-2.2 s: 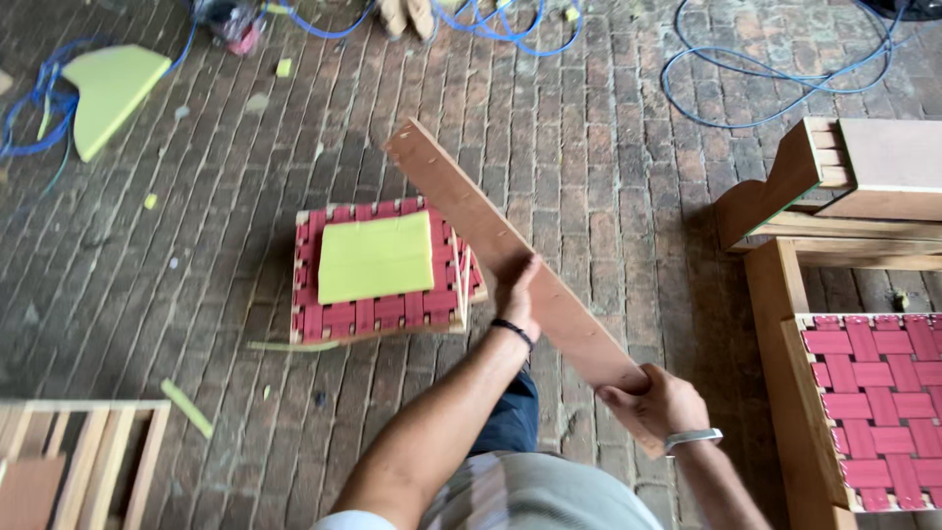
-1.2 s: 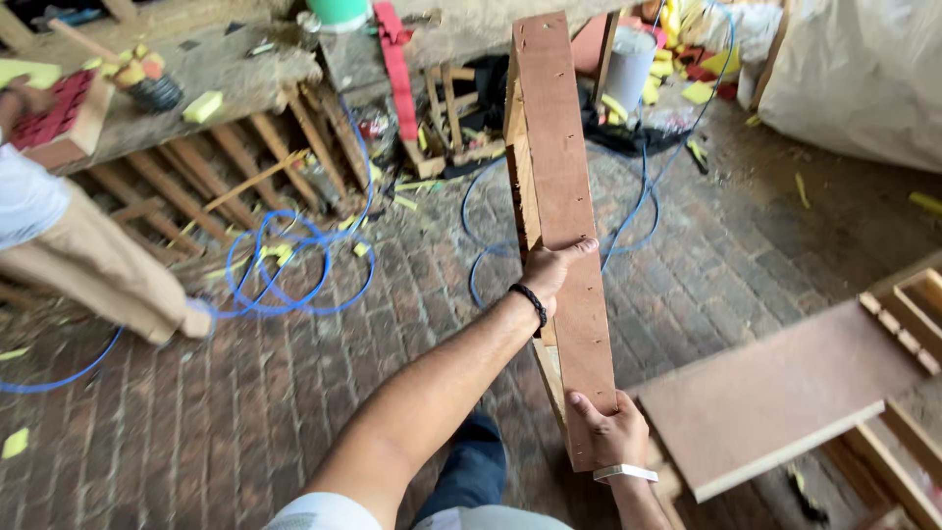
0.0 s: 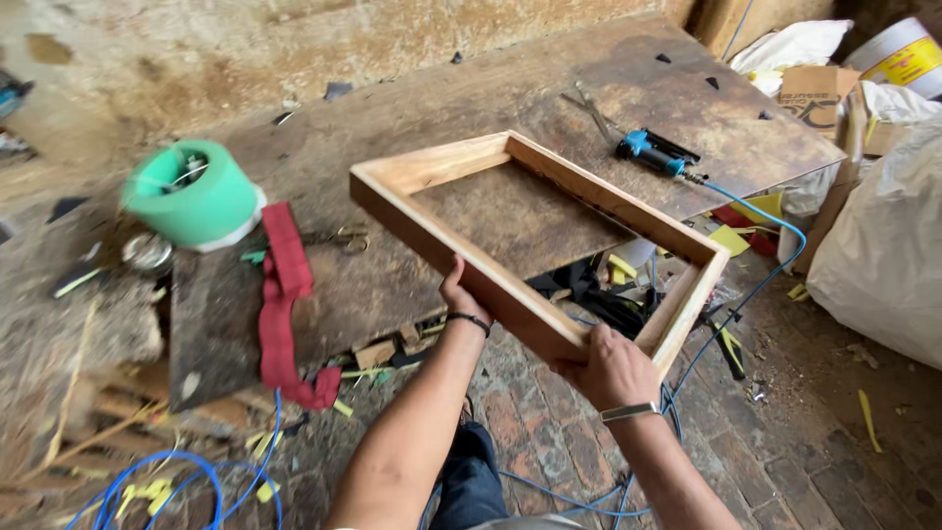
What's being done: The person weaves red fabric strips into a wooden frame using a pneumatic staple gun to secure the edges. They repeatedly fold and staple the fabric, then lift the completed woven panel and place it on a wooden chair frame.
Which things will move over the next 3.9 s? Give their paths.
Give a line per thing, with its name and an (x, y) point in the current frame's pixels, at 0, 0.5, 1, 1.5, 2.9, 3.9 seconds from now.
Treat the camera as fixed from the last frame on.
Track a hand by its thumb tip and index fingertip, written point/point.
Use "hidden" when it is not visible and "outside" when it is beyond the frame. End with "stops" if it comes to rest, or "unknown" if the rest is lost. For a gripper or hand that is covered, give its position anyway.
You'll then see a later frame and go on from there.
rectangular wooden frame: (537, 243) (509, 195) (507, 170) (491, 169) stops
left hand: (456, 255)/(472, 252) (436, 211)/(416, 208) (436, 243)/(442, 222) (492, 280)/(467, 278) (486, 302)/(476, 285) (479, 301)/(466, 292)
right hand: (553, 365)/(596, 349) (452, 260)/(450, 250) (541, 282)/(536, 265) (520, 279)/(511, 265) (522, 290)/(513, 267) (544, 274)/(518, 258)

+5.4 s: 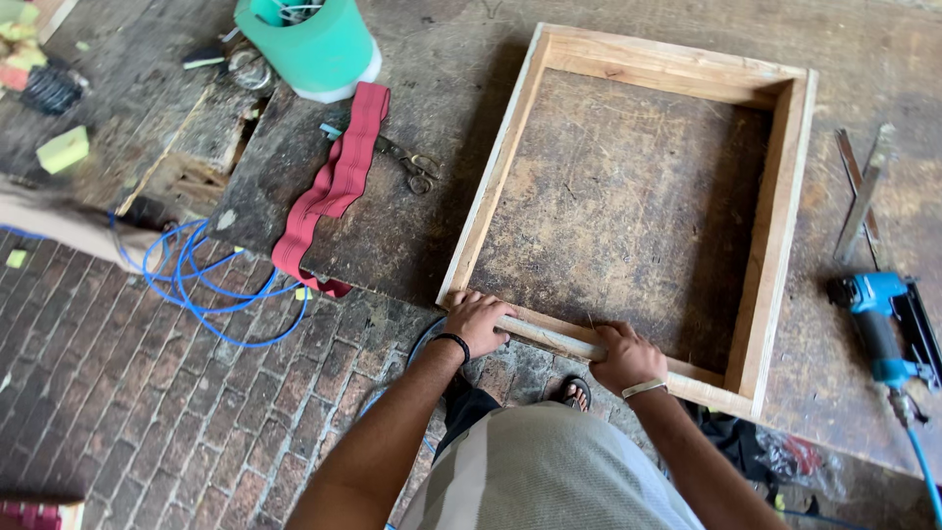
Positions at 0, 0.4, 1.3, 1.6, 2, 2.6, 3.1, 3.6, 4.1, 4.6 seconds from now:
rectangular wooden frame: (633, 213) (639, 223) (626, 201) (639, 214) (639, 214) (639, 214) (639, 214) (641, 234) (668, 235) (652, 211)
blue pneumatic staple gun: (886, 327) (886, 327) (856, 326) (795, 308) (726, 303) (710, 309) (690, 314) (833, 313) (845, 337) (845, 337)
left hand: (506, 341)/(511, 314) (507, 346)/(510, 321) (525, 326)/(522, 300) (654, 334)/(655, 292) (689, 335)/(683, 265) (694, 323)/(682, 300) (629, 307)/(643, 346) (563, 333)/(564, 341) (543, 328)/(547, 333) (405, 265)/(404, 253)
right hand: (598, 366)/(597, 330) (593, 374)/(596, 324) (837, 342)/(892, 319) (792, 299)/(801, 303) (734, 303)/(721, 282) (719, 322)/(697, 307) (707, 326)/(674, 292) (808, 323)/(827, 314) (740, 311)/(744, 305) (529, 287)/(528, 279)

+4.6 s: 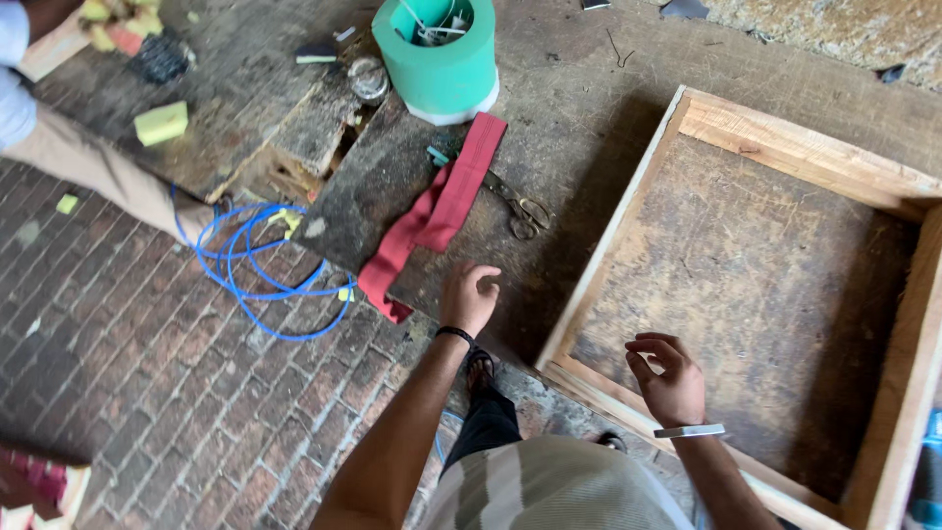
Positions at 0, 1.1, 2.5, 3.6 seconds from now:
red fabric strip: (434, 218) (455, 167) (436, 185) (498, 198)
metal scissors: (512, 203) (512, 203) (551, 199) (501, 173)
left hand: (492, 286)/(494, 274) (505, 211)/(507, 206) (404, 193)/(407, 186) (510, 287)/(495, 226)
right hand: (630, 351)/(630, 341) (541, 249)/(548, 237) (555, 222)/(556, 240) (583, 173)/(574, 162)

